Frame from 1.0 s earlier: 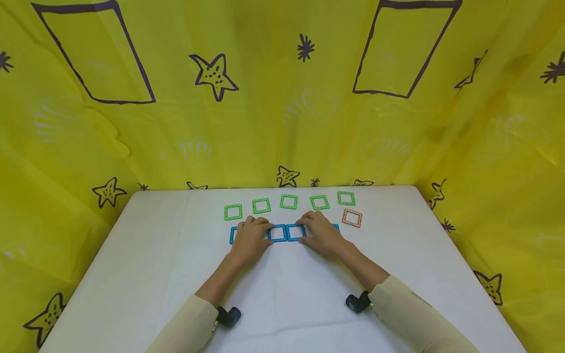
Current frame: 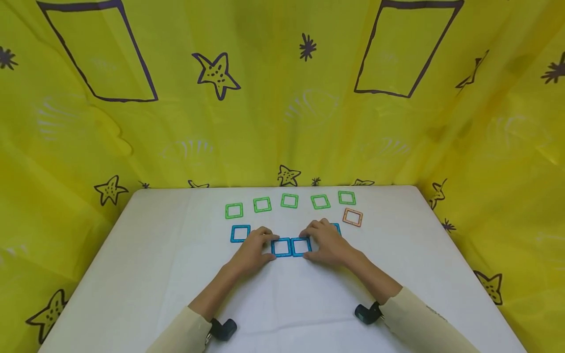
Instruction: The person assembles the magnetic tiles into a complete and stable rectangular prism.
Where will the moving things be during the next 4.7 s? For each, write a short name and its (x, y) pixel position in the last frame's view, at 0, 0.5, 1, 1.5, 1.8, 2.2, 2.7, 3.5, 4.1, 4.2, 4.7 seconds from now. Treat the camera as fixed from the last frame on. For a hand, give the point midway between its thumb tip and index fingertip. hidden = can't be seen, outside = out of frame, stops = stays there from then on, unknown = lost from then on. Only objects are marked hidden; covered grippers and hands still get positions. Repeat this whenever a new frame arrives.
blue square magnetic tile: (240, 233) (240, 233) (240, 233) (240, 233) (240, 233) (240, 233) (242, 236) (244, 235) (248, 234) (250, 235) (253, 235)
left hand: (282, 248) (282, 247) (282, 247) (272, 239) (257, 231) (245, 232) (246, 235) (249, 238) (253, 237) (254, 237) (259, 238)

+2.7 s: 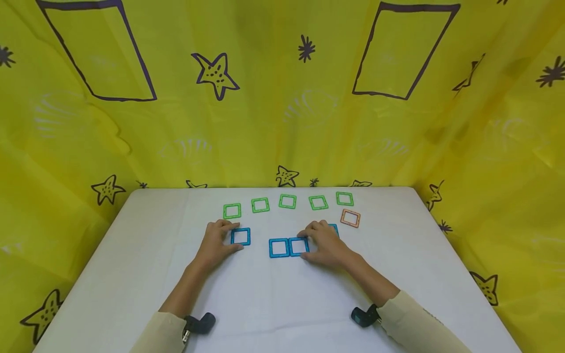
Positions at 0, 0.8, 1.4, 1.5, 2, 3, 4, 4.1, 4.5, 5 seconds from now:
blue square magnetic tile: (240, 236) (241, 236) (246, 235) (248, 236) (251, 235) (263, 239) (267, 242) stops
left hand: (244, 235) (246, 238) (251, 237) (252, 237) (257, 238) (268, 241) (272, 244) stops

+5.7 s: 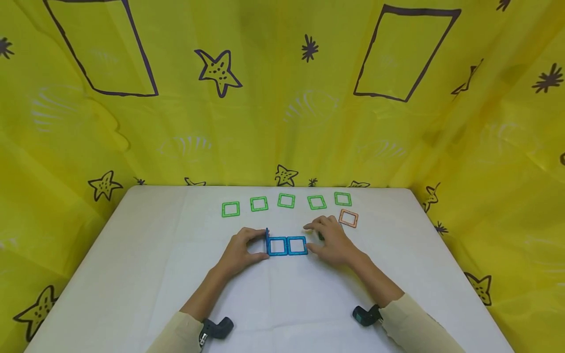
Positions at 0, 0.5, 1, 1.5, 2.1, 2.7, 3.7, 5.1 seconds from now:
blue square magnetic tile: (328, 231) (328, 231) (328, 231) (328, 232) (328, 231) (329, 230) (320, 233) (287, 245)
right hand: (309, 238) (328, 230) (334, 232) (333, 233) (335, 231) (338, 231) (332, 233) (297, 246)

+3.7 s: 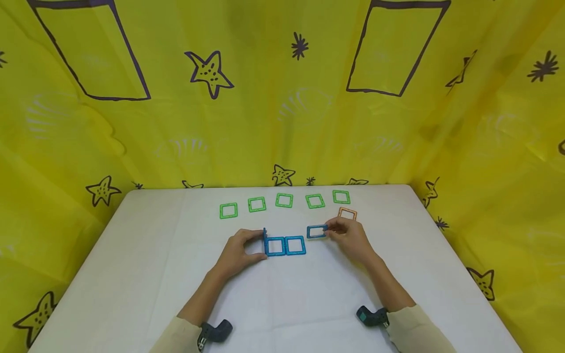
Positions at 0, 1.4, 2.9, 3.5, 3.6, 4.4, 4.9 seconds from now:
blue square magnetic tile: (317, 231) (284, 245) (275, 249) stops
right hand: (329, 231) (294, 245) (290, 249) stops

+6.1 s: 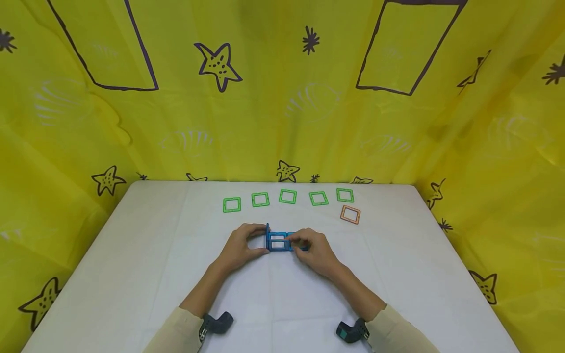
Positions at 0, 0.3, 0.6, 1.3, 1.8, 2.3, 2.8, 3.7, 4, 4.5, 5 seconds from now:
orange square magnetic tile: (350, 215) (350, 215) (350, 215) (350, 215) (351, 214) (350, 214) (345, 214) (328, 218) (320, 221) (307, 229) (300, 236)
right hand: (294, 244) (300, 236) (317, 223) (352, 206) (358, 209) (357, 213) (357, 211) (340, 216) (334, 220) (319, 229) (313, 234)

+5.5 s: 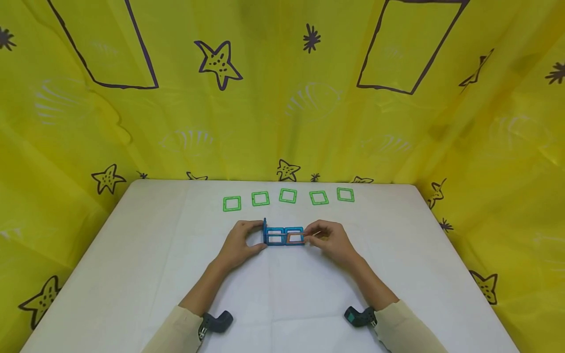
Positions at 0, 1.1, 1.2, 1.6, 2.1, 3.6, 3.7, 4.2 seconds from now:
blue square magnetic tile: (294, 235) (294, 235) (294, 237) (292, 244) (283, 256) (273, 265) stops
blue square magnetic tile: (275, 239) (275, 239) (274, 240) (271, 240) (266, 242) (261, 245) stops
orange square magnetic tile: (297, 237) (295, 239) (295, 240) (290, 248) (276, 259) (262, 266) stops
right hand: (310, 237) (307, 241) (306, 243) (298, 257) (284, 270) (335, 208) (338, 204) (351, 192)

